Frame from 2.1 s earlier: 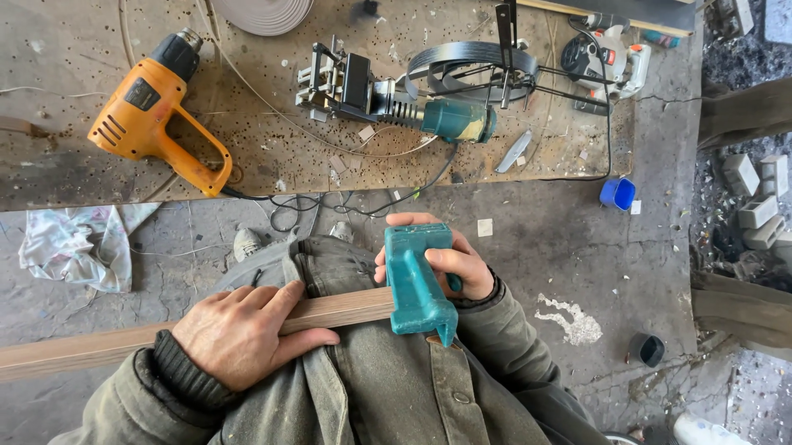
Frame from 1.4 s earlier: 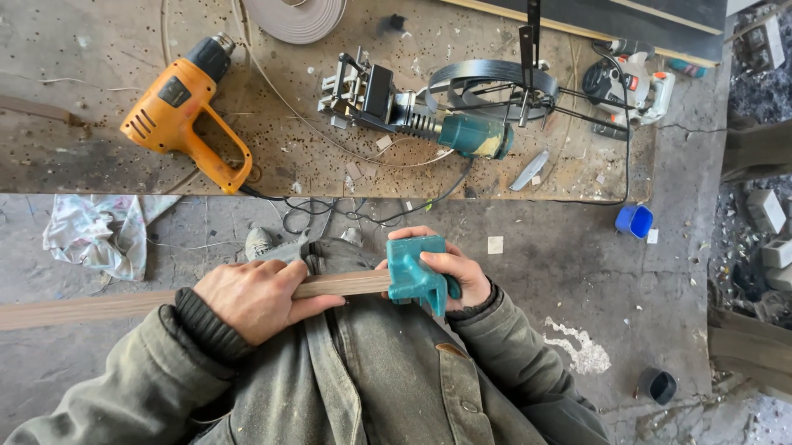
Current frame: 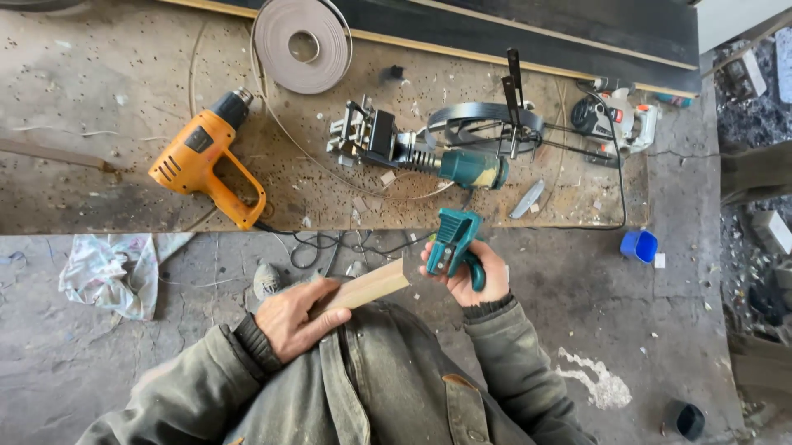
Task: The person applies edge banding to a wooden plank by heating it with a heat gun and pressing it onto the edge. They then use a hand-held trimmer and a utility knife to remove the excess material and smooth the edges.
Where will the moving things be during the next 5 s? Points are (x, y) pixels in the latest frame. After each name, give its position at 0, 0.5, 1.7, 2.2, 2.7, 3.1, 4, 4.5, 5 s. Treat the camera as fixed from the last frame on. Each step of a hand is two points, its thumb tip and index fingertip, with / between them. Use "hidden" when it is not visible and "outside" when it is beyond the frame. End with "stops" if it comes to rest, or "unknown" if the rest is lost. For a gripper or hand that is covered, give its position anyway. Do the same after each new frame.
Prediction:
wooden plank with edge banding: (340, 299) (223, 314) (198, 318) (202, 323) (327, 294) (345, 307) (202, 354) (176, 348) (166, 353)
teal hand-held edge trimmer: (455, 244) (436, 262) (395, 286) (446, 248) (517, 210) (492, 181) stops
grey utility knife: (527, 199) (527, 199) (527, 199) (527, 199) (527, 199) (514, 191) (478, 241) (393, 256) (377, 266)
left hand: (342, 313)/(335, 283) (350, 330)/(350, 287) (352, 311)/(348, 288) (348, 308)/(345, 290) (340, 300)/(338, 278) (368, 320)/(349, 288) (355, 339)/(346, 291) (330, 345)/(328, 293) (326, 347)/(323, 297)
right hand: (475, 236)/(441, 233) (443, 244)/(412, 230) (422, 268)/(397, 259) (446, 245)/(419, 236) (505, 221)/(493, 222) (499, 195)/(506, 204) (468, 250)/(461, 237) (409, 287)/(402, 270) (403, 291)/(398, 275)

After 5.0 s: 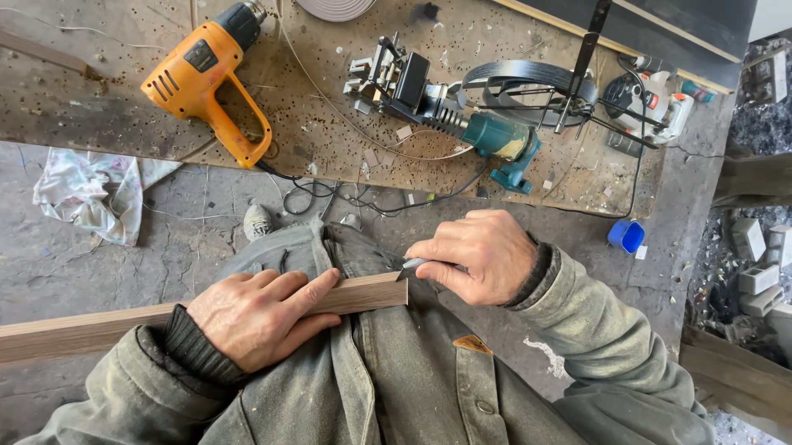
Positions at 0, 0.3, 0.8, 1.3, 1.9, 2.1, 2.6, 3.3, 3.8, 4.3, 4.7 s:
wooden plank with edge banding: (155, 319) (157, 323) (160, 327) (161, 328) (153, 337) (153, 338) (223, 327) (169, 309) (169, 311) (164, 327) (164, 329)
grey utility knife: (427, 263) (419, 267) (425, 266) (422, 276) (424, 286) (474, 245) (474, 242) (442, 273) (434, 276) (425, 278) (434, 276)
left hand: (331, 326)/(332, 271) (331, 324)/(336, 267) (331, 321)/(332, 265) (332, 321)/(329, 267) (332, 321)/(329, 264) (332, 319)/(324, 257) (335, 340)/(346, 289) (344, 333)/(344, 277) (344, 335)/(344, 279) (344, 330)/(341, 276) (344, 327)/(339, 274)
right hand: (421, 276)/(416, 258) (412, 280)/(410, 263) (415, 280)/(415, 259) (415, 288)/(416, 266) (419, 294)/(420, 274) (456, 251)/(459, 238) (461, 246)/(462, 233) (430, 283)/(426, 264) (427, 288)/(424, 267) (420, 292)/(420, 268) (423, 294)/(426, 272)

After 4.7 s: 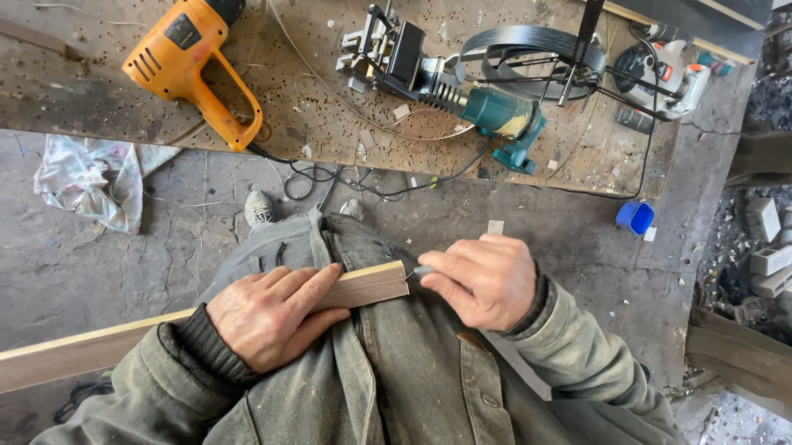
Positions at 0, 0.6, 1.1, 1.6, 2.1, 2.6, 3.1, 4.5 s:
wooden plank with edge banding: (155, 326) (153, 331) (152, 333) (292, 265) (253, 182) (141, 213) (174, 232) outside
grey utility knife: (428, 271) (425, 280) (430, 269) (435, 258) (496, 224) (521, 174) (534, 180) hidden
left hand: (339, 322)/(333, 269) (340, 322)/(333, 268) (338, 320)/(329, 265) (294, 260)/(314, 278) (275, 213)/(264, 174) outside outside/(44, 254) outside
right hand: (419, 288)/(421, 266) (422, 293)/(425, 271) (403, 286)/(405, 278) (437, 229)/(431, 232) (499, 211)/(494, 209) (519, 187)/(520, 176) (529, 201)/(533, 197) (158, 218)/(146, 166)

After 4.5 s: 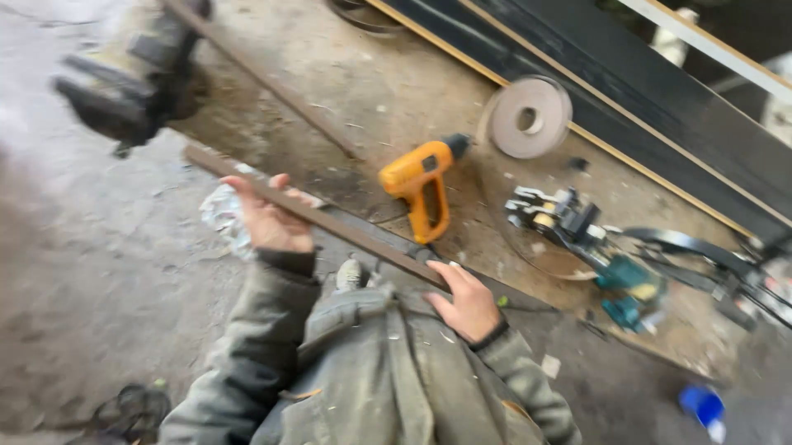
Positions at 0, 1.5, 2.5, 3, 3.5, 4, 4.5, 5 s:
wooden plank with edge banding: (319, 219) (314, 60) (302, 58) stops
wooden plank with edge banding: (257, 74) (257, 74) (272, 79) (422, 135) (470, 224) (506, 208) (463, 177) (425, 159)
roll of edge banding with loose end: (528, 119) (528, 119) (528, 119) (528, 119) (490, 122) (567, 107) (597, 90) (582, 84)
left hand: (225, 187)/(283, 183) (228, 106)/(248, 120) (211, 18)/(243, 38) (400, 161)/(409, 129) (466, 244)/(455, 228) (511, 219)/(498, 213) (489, 204)/(485, 169) (458, 189)/(462, 155)
right hand: (422, 298)/(428, 264) (372, 132)/(382, 106) (385, 240)/(392, 233) (487, 264)/(485, 266) (538, 275)/(541, 286) (557, 260)/(564, 250) (539, 203)/(544, 172) (489, 197)/(509, 166)

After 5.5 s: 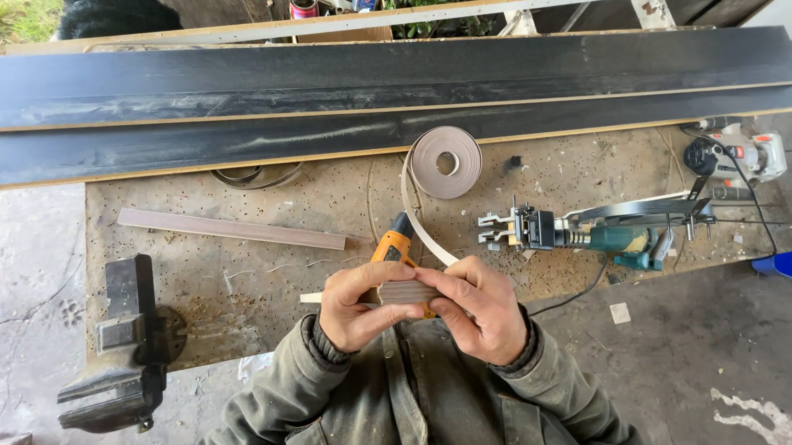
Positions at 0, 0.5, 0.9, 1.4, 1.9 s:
wooden plank with edge banding: (371, 295) (372, 296) (386, 292) (400, 288) (338, 291)
roll of edge banding with loose end: (445, 163) (450, 162) (449, 151) (454, 144) (446, 147)
short piece of edge banding: hidden hidden hidden (428, 293) (350, 290)
left hand: (415, 314)/(409, 272) (424, 310)/(419, 276) (431, 308)/(428, 278) (438, 307)/(434, 275) (370, 294)/(353, 266)
right hand: (431, 300)/(422, 270) (447, 296)/(436, 272) (451, 296)/(443, 294) (460, 284)/(462, 278) (430, 294)/(430, 287)

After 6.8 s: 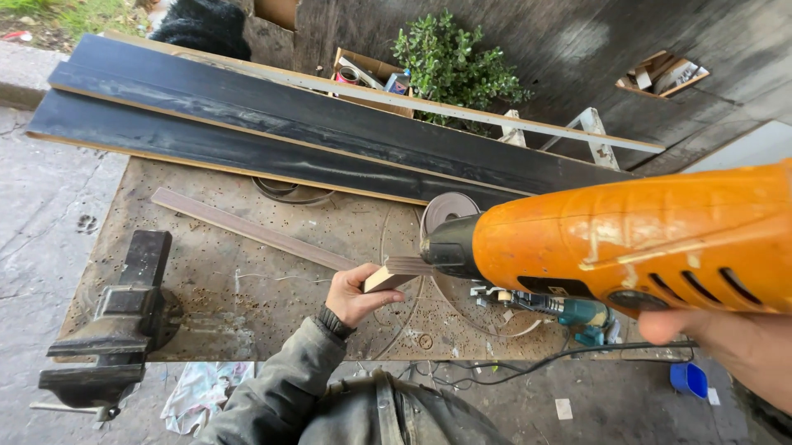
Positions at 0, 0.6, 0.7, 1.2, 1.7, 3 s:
orange heat gun: (619, 245) (592, 242) (588, 239) (587, 236) (604, 225) (572, 202)
right hand: (689, 328)/(686, 271) (620, 307)/(635, 232) (616, 306)/(631, 228) (616, 304)/(629, 223) (625, 298)/(629, 205) (594, 276)/(604, 176)

